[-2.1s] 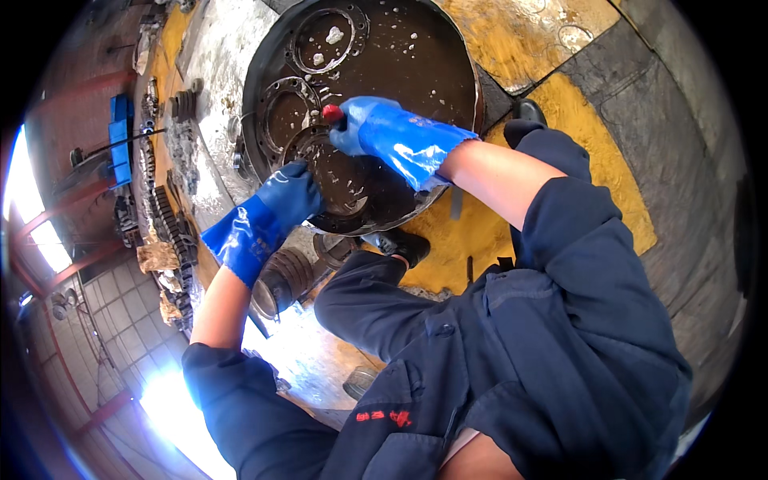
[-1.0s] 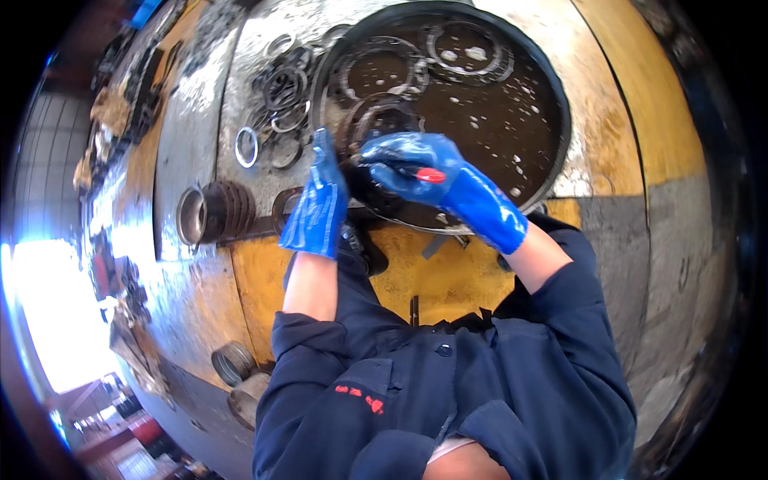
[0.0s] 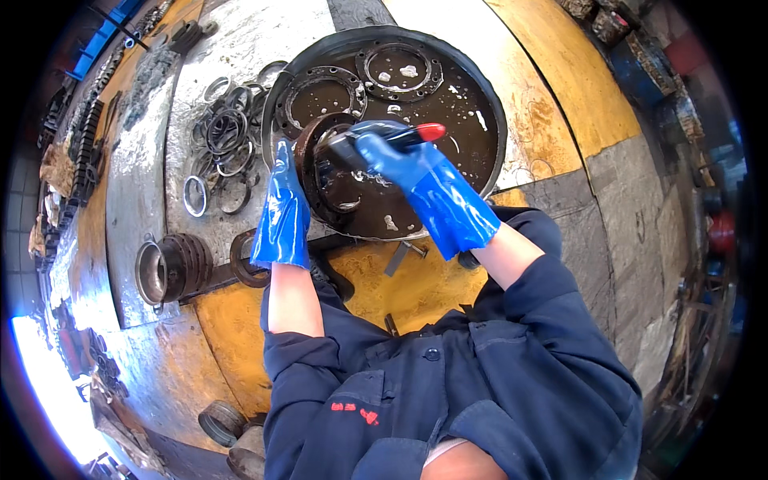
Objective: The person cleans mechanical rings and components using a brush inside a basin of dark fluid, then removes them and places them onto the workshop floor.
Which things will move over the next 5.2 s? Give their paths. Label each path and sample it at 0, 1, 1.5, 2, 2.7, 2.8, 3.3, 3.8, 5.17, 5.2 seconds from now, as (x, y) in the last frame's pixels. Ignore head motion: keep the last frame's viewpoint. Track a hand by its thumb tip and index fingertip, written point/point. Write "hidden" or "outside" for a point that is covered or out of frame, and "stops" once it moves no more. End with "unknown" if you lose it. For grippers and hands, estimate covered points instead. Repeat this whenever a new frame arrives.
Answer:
black paintbrush with red-tipped handle: (378, 140) (375, 129) (381, 146) (351, 125) (373, 231) (380, 220) (382, 137) (374, 153) (355, 221) (358, 221)
right hand: (360, 141)/(352, 145) (367, 128)/(361, 136) (371, 143)/(369, 145) (350, 130)/(339, 121) (374, 233)/(357, 220) (383, 225)/(372, 216) (365, 145)/(359, 143) (352, 159)/(345, 149) (344, 221)/(333, 206) (351, 222)/(339, 208)

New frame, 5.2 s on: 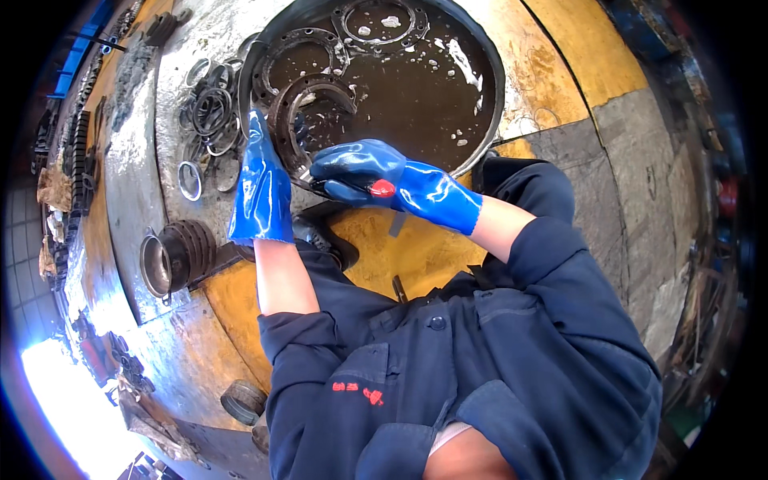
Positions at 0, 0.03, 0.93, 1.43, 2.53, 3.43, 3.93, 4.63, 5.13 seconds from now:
black paintbrush with red-tipped handle: (344, 184) (348, 184) (360, 68) (343, 174) (316, 88) (325, 96) (390, 76) (356, 65) (404, 78)
thick dark metal flanged ring: (313, 130) (315, 129) (320, 131) (317, 127) (310, 137) (315, 138) (325, 127) (341, 136) (339, 121)
left hand: (256, 117)/(276, 115) (257, 115)/(280, 113) (250, 121)/(285, 117) (254, 116)/(288, 113) (240, 120)/(275, 118) (279, 107)/(294, 104) (314, 117)/(303, 100) (339, 134)/(325, 103) (340, 132)/(330, 102)
right hand: (333, 185)/(320, 170) (341, 186)/(327, 172) (346, 82)/(347, 85) (328, 178)/(322, 165) (306, 94)/(306, 91) (317, 91)/(329, 105) (378, 67)/(383, 82) (333, 65)/(346, 73) (402, 67)/(403, 78)

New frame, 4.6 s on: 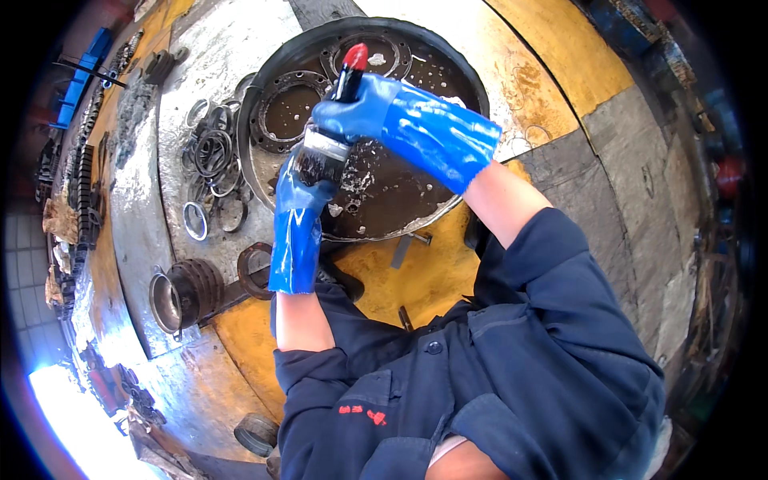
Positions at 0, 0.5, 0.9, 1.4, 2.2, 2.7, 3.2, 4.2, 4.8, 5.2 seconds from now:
black paintbrush with red-tipped handle: (337, 114) (386, 117) (373, 136) (391, 109) (358, 107) (378, 133) (333, 137) (387, 115) (392, 108) (359, 117)
thick dark metal flanged ring: (332, 180) (328, 166) (321, 177) (330, 175) (308, 184) (322, 175) (297, 191) (325, 174) (323, 174) (330, 174)
left hand: (330, 178)/(314, 149) (330, 178)/(318, 148) (311, 142)/(303, 112) (324, 167)/(311, 148) (304, 187)/(300, 177) (314, 181)/(310, 171) (289, 188)/(288, 173) (328, 162)/(318, 139) (323, 172)/(313, 152) (323, 190)/(324, 153)
right hand: (315, 118)/(329, 122) (383, 107)/(386, 117) (373, 138)/(377, 139) (383, 100)/(382, 111) (346, 108)/(345, 124) (372, 119)/(375, 129) (329, 133)/(320, 137) (387, 107)/(376, 117) (392, 97)/(382, 111) (347, 119)/(337, 122)

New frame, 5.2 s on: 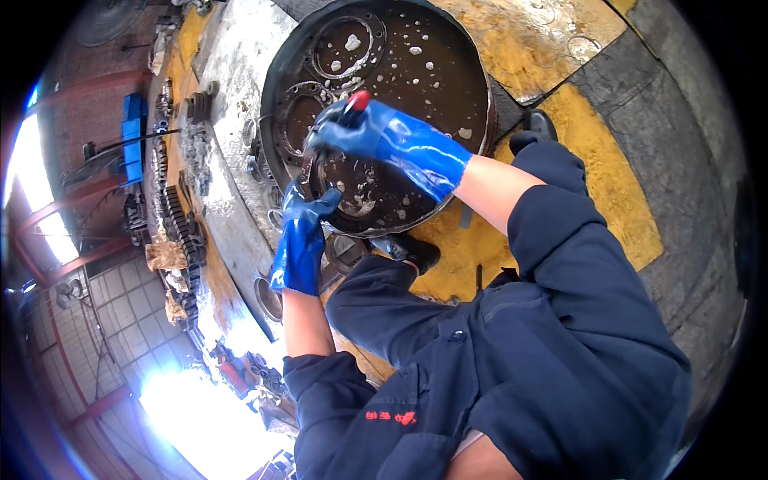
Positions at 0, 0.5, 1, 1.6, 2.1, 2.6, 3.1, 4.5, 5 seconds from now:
black paintbrush with red-tipped handle: (337, 126) (332, 131) (375, 119) (331, 117) (323, 137) (377, 115) (374, 102) (328, 107) (336, 99)
left hand: (338, 199)/(330, 163) (335, 196)/(324, 168) (331, 192)/(319, 171) (328, 199)/(317, 176) (324, 201)/(317, 170) (333, 176)/(321, 156) (331, 150)/(326, 148) (337, 194)/(330, 174) (326, 206)/(321, 180)
right hand: (323, 137)/(322, 139) (317, 150)/(316, 150) (360, 127)/(373, 125) (328, 128)/(325, 126) (314, 153)/(312, 153) (367, 113)/(377, 117) (372, 92)/(384, 101) (315, 115)/(326, 118) (323, 109)/(325, 125)

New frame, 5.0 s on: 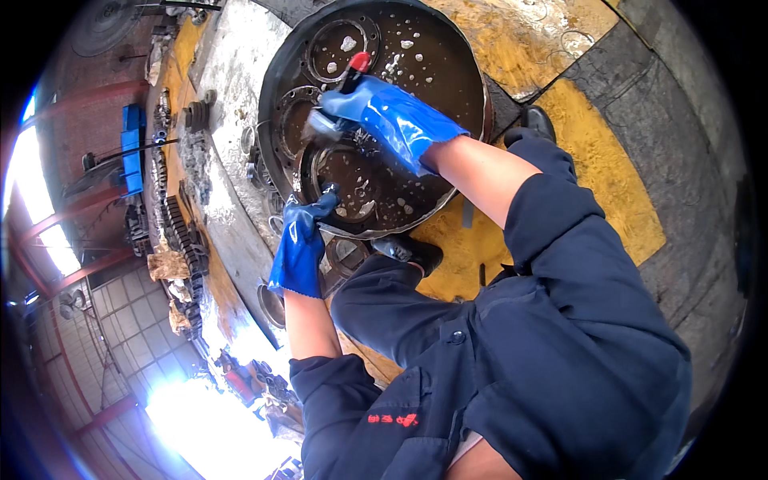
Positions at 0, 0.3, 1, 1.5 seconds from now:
black paintbrush with red-tipped handle: (336, 100) (348, 101) (350, 153) (372, 156)
left hand: (328, 207)/(322, 182) (334, 200)/(327, 180) (328, 188)/(331, 177) (342, 181)/(343, 169)
right hand: (324, 109)/(325, 125) (328, 106)/(340, 115) (350, 156)/(346, 143) (364, 172)/(378, 160)

